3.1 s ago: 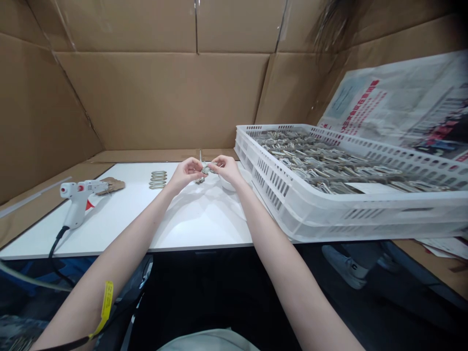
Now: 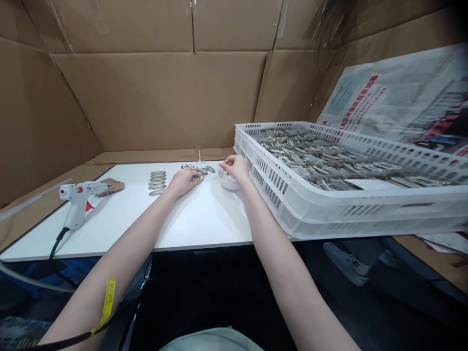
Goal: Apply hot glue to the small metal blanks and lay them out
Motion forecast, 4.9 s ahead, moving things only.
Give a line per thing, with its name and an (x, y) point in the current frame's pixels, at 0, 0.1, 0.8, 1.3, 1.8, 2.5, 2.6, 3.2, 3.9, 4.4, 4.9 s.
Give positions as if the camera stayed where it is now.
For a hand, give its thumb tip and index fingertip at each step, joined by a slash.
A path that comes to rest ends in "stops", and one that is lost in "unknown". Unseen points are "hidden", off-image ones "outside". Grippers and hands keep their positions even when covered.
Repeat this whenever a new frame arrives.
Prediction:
small oval metal blank: (200, 176) (199, 176) (202, 165) (203, 165) (203, 166) (203, 168) (204, 169) (192, 181) (176, 188) stops
left hand: (200, 180)/(202, 180) (199, 177)/(201, 180) (196, 164)/(198, 162) (197, 164)/(199, 163) (199, 165)/(201, 162) (206, 169)/(204, 166) (207, 172)/(204, 169) (190, 181)/(190, 181) (181, 182)/(185, 180) (192, 179)/(199, 177) (193, 177)/(195, 179)
right hand: (219, 165)/(222, 167) (218, 166)/(220, 168) (208, 168)/(214, 169) (207, 163)/(214, 165) (206, 166)/(215, 168) (204, 169)/(209, 169) (204, 171)/(209, 171) (222, 160)/(222, 163) (226, 180)/(223, 176) (225, 177)/(224, 174) (217, 171)/(220, 171)

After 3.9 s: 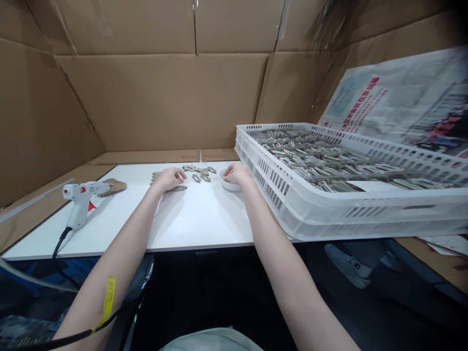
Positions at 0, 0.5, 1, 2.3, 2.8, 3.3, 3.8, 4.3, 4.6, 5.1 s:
small oval metal blank: hidden (196, 177) (196, 178) (205, 167) (207, 166) (207, 166) (207, 169) (185, 169) (180, 181) (178, 183)
left hand: (183, 182)/(186, 181) (193, 179)/(201, 177) (194, 178)/(196, 180) (208, 170)/(205, 165) (208, 169)/(205, 167) (208, 169)/(204, 167) (207, 169)/(204, 169) (182, 168)/(182, 169) (181, 176)/(177, 178) (183, 176)/(183, 178)
right hand: (227, 181)/(224, 177) (226, 178)/(225, 174) (219, 171)/(221, 172) (209, 170)/(216, 169) (208, 170)/(212, 167) (204, 170)/(211, 171) (203, 172)/(210, 174) (218, 163)/(218, 167) (225, 171)/(225, 171) (227, 182)/(224, 180)

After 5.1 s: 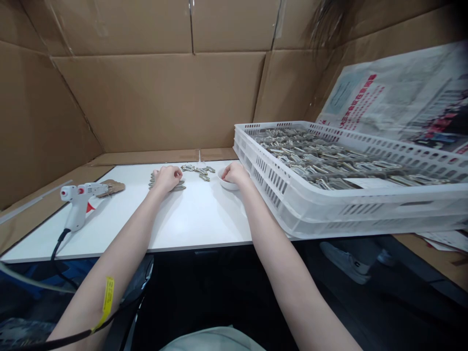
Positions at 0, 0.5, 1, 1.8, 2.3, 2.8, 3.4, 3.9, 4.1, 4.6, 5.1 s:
small oval metal blank: hidden (206, 179) (205, 182) (205, 170) (203, 169) (202, 170) (203, 168) (202, 165) (187, 168) (179, 178) hidden
left hand: (181, 177)/(182, 178) (200, 181)/(208, 177) (205, 182)/(206, 181) (206, 171)/(204, 169) (202, 164)/(205, 166) (203, 165)/(207, 167) (205, 171)/(205, 168) (199, 168)/(197, 168) (185, 169)/(184, 169) (177, 178)/(177, 179) (193, 177)/(200, 174)
right hand: (226, 181)/(223, 179) (221, 174)/(223, 174) (216, 165)/(220, 170) (203, 170)/(212, 173) (204, 168)/(212, 166) (202, 170)/(210, 170) (204, 165)/(209, 172) (207, 162)/(210, 170) (213, 161)/(214, 167) (222, 169)/(222, 170) unknown

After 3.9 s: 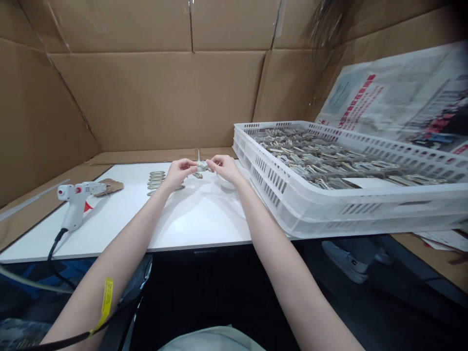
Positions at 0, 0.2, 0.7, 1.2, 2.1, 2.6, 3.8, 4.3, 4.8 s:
small oval metal blank: (202, 165) (186, 168) (178, 178) hidden hidden hidden hidden hidden hidden
small oval metal blank: hidden (197, 175) (197, 175) (197, 175) (197, 169) (193, 165) (205, 165) stops
left hand: (198, 168)/(197, 167) (185, 168)/(183, 168) (176, 178)/(177, 178) (193, 176)/(200, 174) (195, 172)/(202, 168) (191, 167)/(198, 161) (204, 172)/(208, 168) (207, 176)/(211, 167) (207, 177)/(211, 167)
right hand: (206, 162)/(209, 169) (213, 160)/(214, 167) (221, 168)/(221, 170) unknown

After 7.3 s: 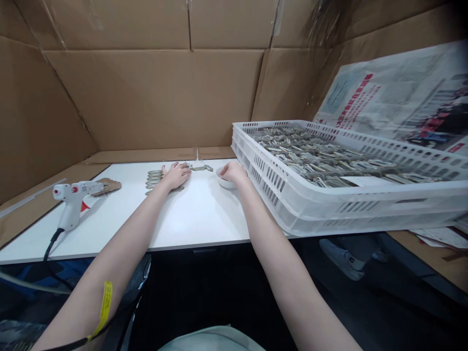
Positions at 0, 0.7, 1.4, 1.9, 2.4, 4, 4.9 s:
small oval metal blank: hidden (186, 171) (195, 164) (204, 169) (204, 168) (179, 173) hidden
left hand: (188, 174)/(193, 175) (188, 174)/(192, 175) (201, 168)/(200, 164) (205, 169)/(206, 167) (205, 169)/(208, 166) (182, 174)/(184, 171) (185, 175)/(191, 174)
right hand: (224, 180)/(221, 176) (222, 177)/(221, 176) (213, 167)/(215, 168) (206, 171)/(216, 167) (204, 171)/(213, 169) (221, 167)/(222, 170) (226, 180)/(221, 173)

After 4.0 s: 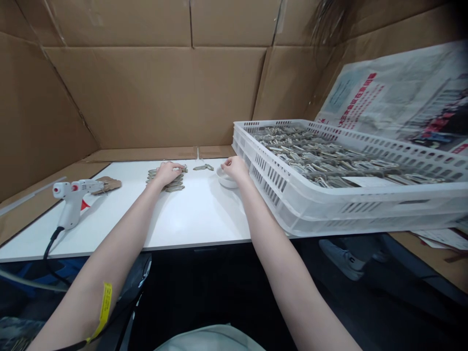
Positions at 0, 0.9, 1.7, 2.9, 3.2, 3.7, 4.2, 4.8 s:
small oval metal blank: hidden (185, 170) (192, 163) (206, 164) (207, 165) (207, 164) (207, 162) (195, 160)
left hand: (183, 173)/(185, 170) (185, 174)/(191, 173) (188, 165)/(195, 164) (200, 168)/(207, 158) (204, 169)/(210, 156) (205, 168)/(209, 157) (211, 169)/(209, 159) (191, 161)/(194, 157)
right hand: (222, 166)/(223, 169) (227, 180)/(221, 172) (218, 159)/(217, 161) (207, 167)/(209, 164) (207, 166)/(211, 162) (207, 167)/(211, 162) (205, 157)/(210, 162) (210, 157)/(212, 159)

